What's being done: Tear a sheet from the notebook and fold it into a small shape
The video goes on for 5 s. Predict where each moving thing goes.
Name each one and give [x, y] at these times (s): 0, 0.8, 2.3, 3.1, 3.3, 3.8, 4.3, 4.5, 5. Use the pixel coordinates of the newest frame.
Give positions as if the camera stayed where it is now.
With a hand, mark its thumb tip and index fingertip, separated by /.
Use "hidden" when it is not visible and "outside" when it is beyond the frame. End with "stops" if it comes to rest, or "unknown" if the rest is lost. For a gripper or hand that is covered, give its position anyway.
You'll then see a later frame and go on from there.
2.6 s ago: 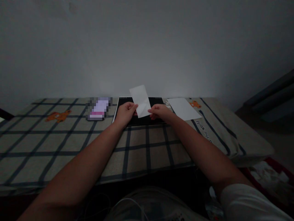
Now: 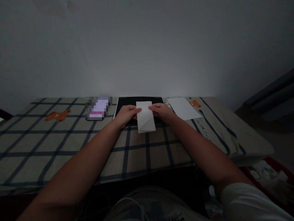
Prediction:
small folded white paper: [146, 117] [146, 118] [142, 106] [138, 101] [137, 101] [144, 107] [145, 105] [146, 107] [140, 125]
left hand: [143, 109]/[139, 113] [144, 110]/[142, 111] [139, 105]/[136, 107] [136, 102]/[131, 105] [136, 103]/[132, 106] [135, 105]/[133, 106] [136, 105]/[134, 106] [134, 105]/[134, 106] [148, 119]/[148, 121]
right hand: [148, 108]/[149, 108] [149, 105]/[149, 106] [147, 111]/[147, 111] [150, 108]/[151, 109] [151, 107]/[153, 106] [155, 106]/[156, 104] [158, 104]/[159, 103] [159, 104]/[160, 102] [151, 111]/[147, 109]

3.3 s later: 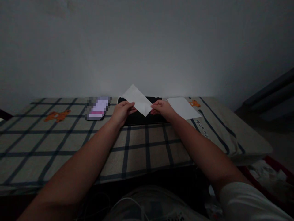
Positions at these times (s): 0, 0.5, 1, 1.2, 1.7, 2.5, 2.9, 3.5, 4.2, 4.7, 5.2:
small folded white paper: [137, 101] [143, 107] [145, 105] [145, 107] [140, 125] [141, 118] [148, 119] [148, 122] [148, 121] [147, 120] [145, 117]
left hand: [135, 103]/[132, 106] [135, 105]/[133, 106] [136, 105]/[133, 106] [134, 105]/[134, 106] [147, 119]/[148, 121] [148, 113]/[145, 114] [147, 111]/[146, 112] [144, 110]/[143, 112] [143, 108]/[141, 110] [142, 107]/[141, 109] [139, 102]/[142, 106]
right hand: [150, 107]/[152, 106] [155, 106]/[156, 104] [157, 104]/[159, 103] [158, 104]/[159, 102] [150, 111]/[147, 108] [146, 108]/[147, 110] [147, 108]/[148, 110] [147, 111]/[146, 112] [146, 110]/[146, 112] [146, 109]/[146, 112] [148, 108]/[148, 110]

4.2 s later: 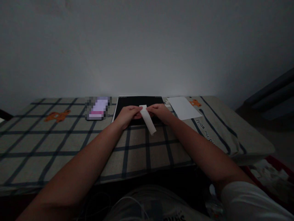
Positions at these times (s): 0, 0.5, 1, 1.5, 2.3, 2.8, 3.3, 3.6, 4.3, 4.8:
small folded white paper: [148, 120] [147, 120] [146, 117] [145, 115] [150, 113] [148, 113] [143, 117] [145, 111] [144, 109] [144, 108]
left hand: [144, 108]/[142, 110] [143, 107]/[141, 109] [140, 102]/[142, 106] [139, 104]/[139, 106] [145, 108]/[145, 105] [145, 109]/[146, 104] [145, 114]/[146, 110] [142, 113]/[144, 107] [152, 124]/[151, 115] [151, 120]/[149, 117]
right hand: [146, 109]/[146, 112] [146, 109]/[146, 112] [148, 108]/[149, 110] [149, 106]/[149, 107] [152, 100]/[152, 104] [149, 102]/[151, 106] [150, 107]/[149, 103] [153, 107]/[154, 108] [156, 110]/[155, 108] [155, 108]/[153, 106]

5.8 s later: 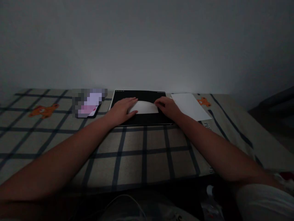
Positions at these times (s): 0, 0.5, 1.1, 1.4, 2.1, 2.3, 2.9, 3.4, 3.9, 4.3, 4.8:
left hand: [137, 112]/[139, 99] [137, 111]/[140, 99] [137, 111]/[138, 97] [137, 111]/[139, 104] [137, 111]/[139, 106] [138, 111]/[139, 106] [138, 112]/[140, 108] [137, 111]/[140, 110] [137, 111]/[139, 110] [137, 111]/[139, 110] [147, 126]/[143, 113]
right hand: [157, 104]/[154, 105] [156, 106]/[153, 101] [158, 104]/[156, 105] [159, 105]/[156, 106] [152, 113]/[149, 106] [153, 112]/[148, 104] [153, 111]/[148, 109] stops

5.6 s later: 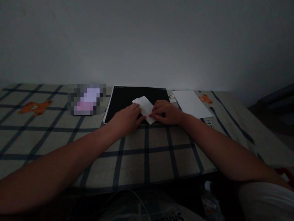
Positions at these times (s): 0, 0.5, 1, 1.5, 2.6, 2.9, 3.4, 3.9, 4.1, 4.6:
small folded white paper: [146, 109] [149, 112] [151, 112] [151, 112] [152, 109] stops
left hand: [145, 117]/[142, 111] [145, 119]/[147, 110] [145, 118]/[143, 107] [145, 118]/[143, 107] [146, 117]/[145, 106] [146, 117]/[145, 106] [146, 117]/[145, 106] [146, 115]/[145, 105] [146, 111]/[146, 100] [148, 111]/[145, 100]
right hand: [152, 117]/[152, 120] [149, 116]/[142, 109] [150, 116]/[145, 108] stops

